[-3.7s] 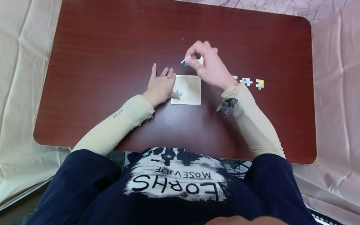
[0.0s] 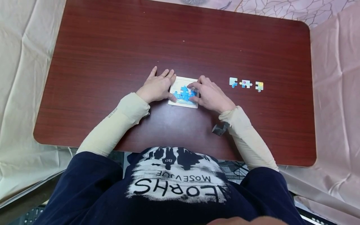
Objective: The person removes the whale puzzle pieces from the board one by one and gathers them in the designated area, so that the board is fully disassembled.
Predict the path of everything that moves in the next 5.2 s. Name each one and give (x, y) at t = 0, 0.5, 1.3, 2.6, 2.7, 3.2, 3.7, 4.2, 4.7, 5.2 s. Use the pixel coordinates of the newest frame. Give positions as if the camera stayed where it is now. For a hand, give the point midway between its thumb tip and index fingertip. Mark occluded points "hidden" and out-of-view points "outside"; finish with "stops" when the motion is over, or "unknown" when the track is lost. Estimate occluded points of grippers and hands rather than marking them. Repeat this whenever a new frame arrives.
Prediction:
blue puzzle piece with pale edge: hidden (202, 82) (232, 97) stops
right hand: (193, 95) (203, 82) (235, 93) (236, 98) (236, 98) (236, 97) (237, 91) (236, 95) (228, 88) (188, 90)

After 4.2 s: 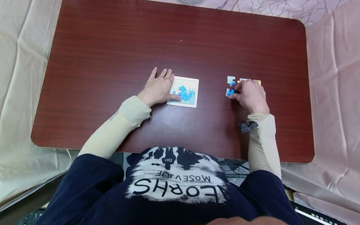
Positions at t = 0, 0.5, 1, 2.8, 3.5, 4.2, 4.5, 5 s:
right hand: (235, 94) (226, 87) (187, 90) unknown

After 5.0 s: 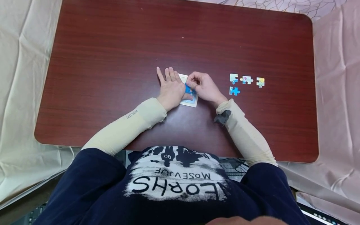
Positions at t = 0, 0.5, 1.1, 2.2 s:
blue whale body puzzle piece: (188, 89) (187, 90) (186, 89) (186, 80)
left hand: (188, 85) (189, 84) (190, 84) (199, 105)

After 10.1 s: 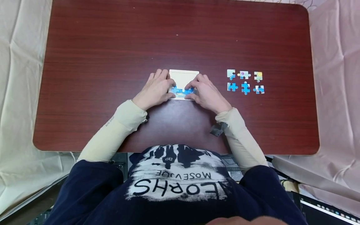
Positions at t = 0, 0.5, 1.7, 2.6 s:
light blue corner puzzle piece: (175, 91) (175, 91) (175, 92) (184, 86)
right hand: (189, 95) (189, 95) (179, 89) (190, 82)

